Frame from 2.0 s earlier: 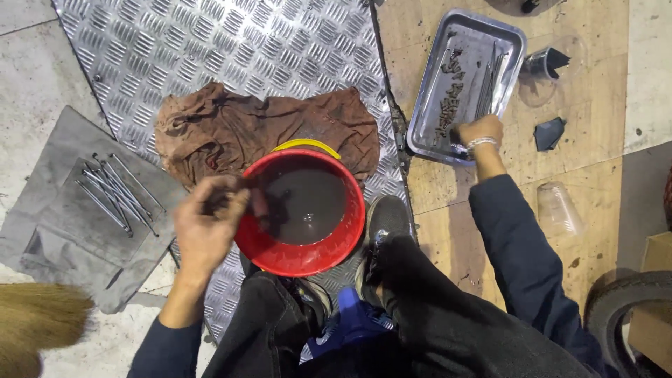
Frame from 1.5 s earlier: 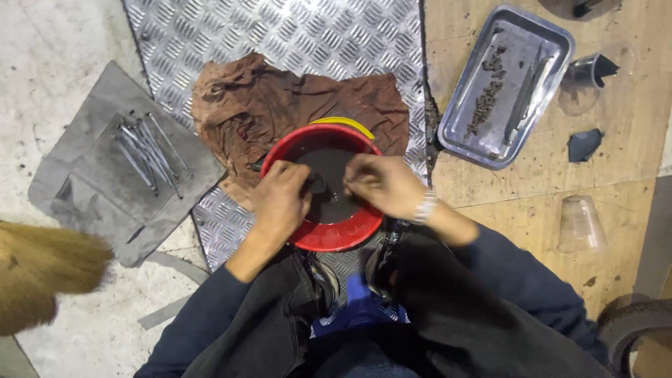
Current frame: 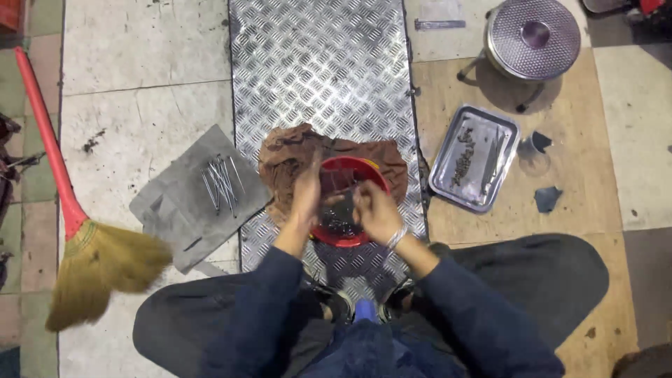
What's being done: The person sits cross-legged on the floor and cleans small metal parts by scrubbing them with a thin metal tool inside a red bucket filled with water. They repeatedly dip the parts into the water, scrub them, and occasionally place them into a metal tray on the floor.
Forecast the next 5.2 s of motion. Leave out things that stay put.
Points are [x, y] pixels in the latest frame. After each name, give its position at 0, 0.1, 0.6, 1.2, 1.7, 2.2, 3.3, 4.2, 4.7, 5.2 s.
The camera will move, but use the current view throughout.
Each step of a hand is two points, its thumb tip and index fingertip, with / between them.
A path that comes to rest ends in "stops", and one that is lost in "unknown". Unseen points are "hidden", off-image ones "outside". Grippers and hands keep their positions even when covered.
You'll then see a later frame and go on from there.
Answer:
thin metal spoke with hooked end: [342, 190] [338, 181] [336, 170] [349, 162] [336, 195] [346, 176] [339, 177] [344, 187] [338, 178] [340, 174]
folded piece of dark sandpaper: [334, 185] [333, 180] [349, 179] [364, 177] [338, 157] [363, 174] [351, 172] [359, 181] [345, 164] [353, 164]
left hand: [323, 149]/[334, 165] [303, 158]/[328, 170] [344, 181]/[341, 177] [357, 178]/[360, 185] [331, 159]/[334, 164] [358, 173]/[357, 177] [355, 175]/[342, 164] [354, 181]/[345, 176] [340, 166]/[330, 165] [346, 168]/[342, 166]
right hand: [359, 199]/[355, 198] [355, 198]/[349, 202] [353, 201]/[344, 211] [359, 196]/[348, 209] [348, 219]/[338, 230] [358, 209]/[349, 215] [356, 211]/[348, 222] [355, 209]/[346, 213] [357, 212]/[353, 209] [358, 207]/[349, 208]

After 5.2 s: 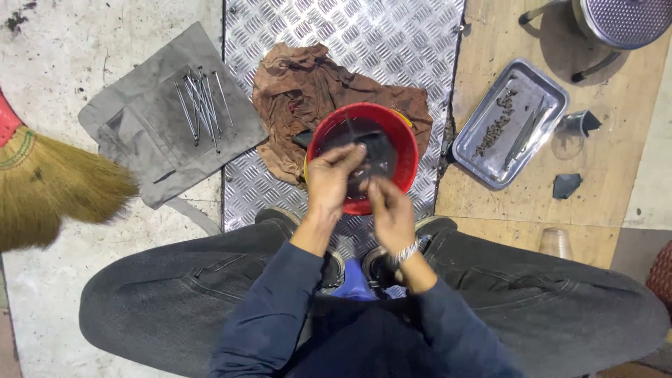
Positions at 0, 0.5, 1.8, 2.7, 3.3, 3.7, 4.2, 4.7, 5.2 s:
thin metal spoke with hooked end: [357, 153] [355, 158] [362, 163] [356, 143] [356, 173] [356, 172] [351, 148] [361, 146] [361, 169]
left hand: [362, 149]/[356, 147] [358, 142]/[351, 138] [358, 143]/[354, 139] [360, 140]/[354, 138] [354, 145]/[347, 143] [352, 143]/[347, 142] [351, 138]/[345, 138] [362, 140]/[355, 137] [360, 141]/[353, 138]
right hand: [373, 187]/[362, 188] [369, 192]/[354, 202] [377, 198]/[371, 206] [362, 178]/[366, 166] [367, 226]/[370, 200] [366, 222]/[370, 195] [360, 187]/[365, 183] [375, 174]/[361, 182] [372, 200]/[361, 210]

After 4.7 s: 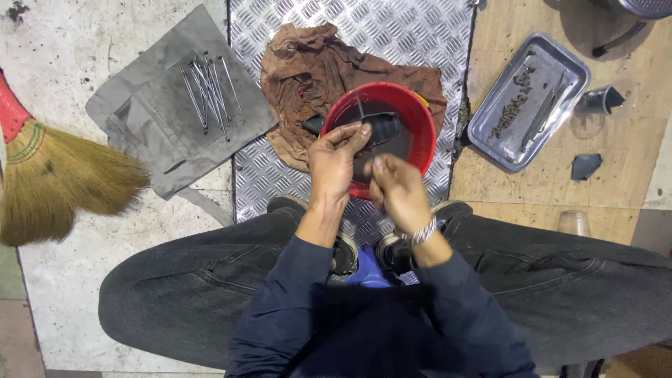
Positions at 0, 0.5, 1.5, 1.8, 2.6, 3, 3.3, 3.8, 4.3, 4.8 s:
thin metal spoke with hooked end: [368, 133] [368, 156] [364, 135] [365, 131] [370, 148] [405, 152] [398, 162] [398, 141] [398, 125] [398, 111]
folded piece of dark sandpaper: [380, 127] [375, 126] [377, 126] [379, 124] [382, 133] [358, 109] [363, 115] [357, 110] [356, 108] [351, 113]
left hand: [368, 127]/[360, 124] [366, 127]/[359, 125] [367, 127]/[360, 124] [368, 127]/[361, 123] [373, 133]/[366, 126] [344, 114]/[338, 113] [351, 116]/[346, 114] [346, 113]/[339, 111] stops
right hand: [382, 161]/[368, 170] [380, 189]/[368, 199] [378, 165]/[373, 179] [376, 160]/[371, 172] [376, 177]/[376, 187] [420, 186]/[423, 200] [427, 185]/[413, 194] [374, 142]/[361, 139] [384, 106]/[368, 133] [389, 141]/[396, 102]

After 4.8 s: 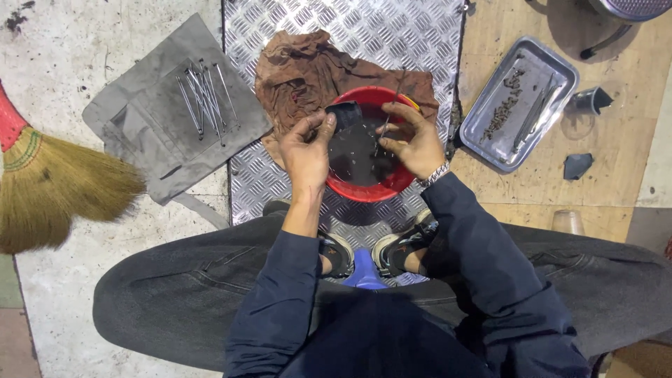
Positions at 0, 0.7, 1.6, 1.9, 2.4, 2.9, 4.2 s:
thin metal spoke with hooked end: [390, 113] [371, 108] [362, 143] [360, 130] [358, 155] [358, 131] [360, 145]
folded piece of dark sandpaper: [343, 116] [339, 112] [357, 114] [373, 131] stops
left hand: [334, 115]/[327, 112] [330, 115]/[324, 114] [344, 117]/[341, 114] [363, 131]/[354, 126] [357, 132]/[348, 126] [365, 133]/[357, 127] [360, 132]/[351, 127]
right hand: [381, 143]/[387, 105] [378, 161]/[378, 114] [371, 161]/[368, 138] [372, 159]/[366, 160] [365, 186]/[359, 188] [371, 159]/[362, 163] [370, 174]/[368, 166]

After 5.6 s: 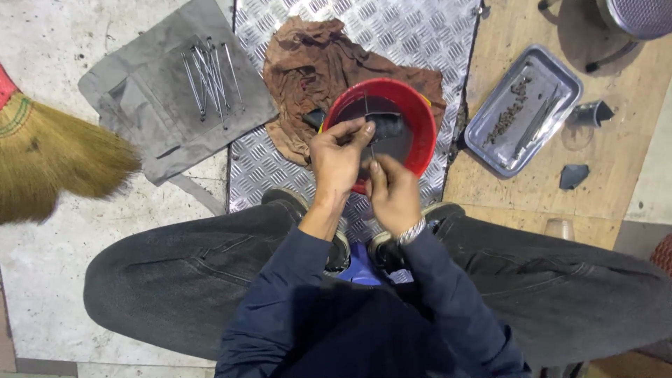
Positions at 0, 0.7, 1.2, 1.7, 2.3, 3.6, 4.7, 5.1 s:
thin metal spoke with hooked end: [370, 136] [370, 144] [363, 145] [369, 143] [367, 142] [364, 132] [366, 137] [363, 149]
folded piece of dark sandpaper: [383, 126] [381, 122] [374, 116] [380, 124] [377, 119] [375, 120] [374, 124] [367, 118]
left hand: [370, 127]/[363, 120] [366, 123]/[358, 117] [363, 120]/[355, 113] [369, 126]/[362, 119] [368, 121]/[360, 115] [364, 125]/[359, 120] [363, 126]/[357, 115] [355, 122]/[350, 113]
right hand: [374, 167]/[362, 169] [381, 168]/[363, 169] [375, 175]/[361, 175] [381, 164]/[367, 175] [375, 167]/[371, 176] [376, 175]/[374, 156] [375, 176]/[374, 165] [373, 184]/[370, 174]

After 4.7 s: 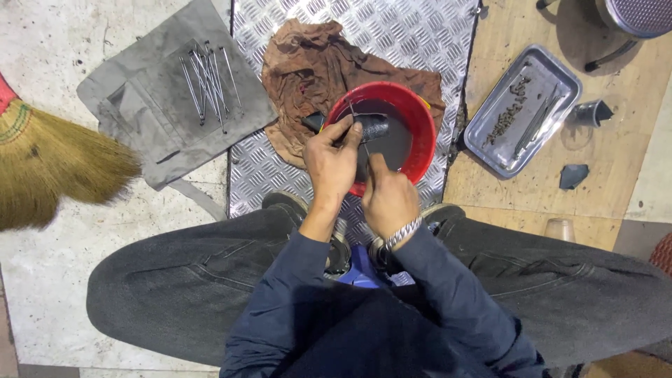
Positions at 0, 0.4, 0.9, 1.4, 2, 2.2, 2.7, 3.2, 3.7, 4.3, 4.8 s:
thin metal spoke with hooked end: [362, 140] [358, 152] [359, 140] [358, 150] [357, 141] [360, 151] [357, 152] [359, 145] [367, 135] [369, 155] [374, 134]
folded piece of dark sandpaper: [370, 126] [363, 121] [369, 125] [364, 121] [364, 124] [364, 125] [360, 123] [364, 124] [382, 133] [382, 129] [388, 133]
left hand: [358, 129]/[352, 118] [350, 125]/[346, 116] [355, 130]/[352, 122] [348, 126]/[346, 121] [348, 127]/[347, 123] [347, 128]/[345, 122] [345, 125]/[344, 122] [347, 127]/[345, 121] [367, 134]/[364, 127] [363, 130]/[358, 122] [376, 135]/[370, 124]
right hand: [371, 178]/[371, 167] [370, 187]/[367, 176] [366, 183]/[367, 162] [368, 195]/[370, 166] [374, 192]/[372, 158] [375, 190]/[371, 163] [372, 197]/[369, 172] [376, 189]/[372, 162] [373, 166]/[367, 159] [377, 183]/[362, 178] [384, 156]/[374, 170]

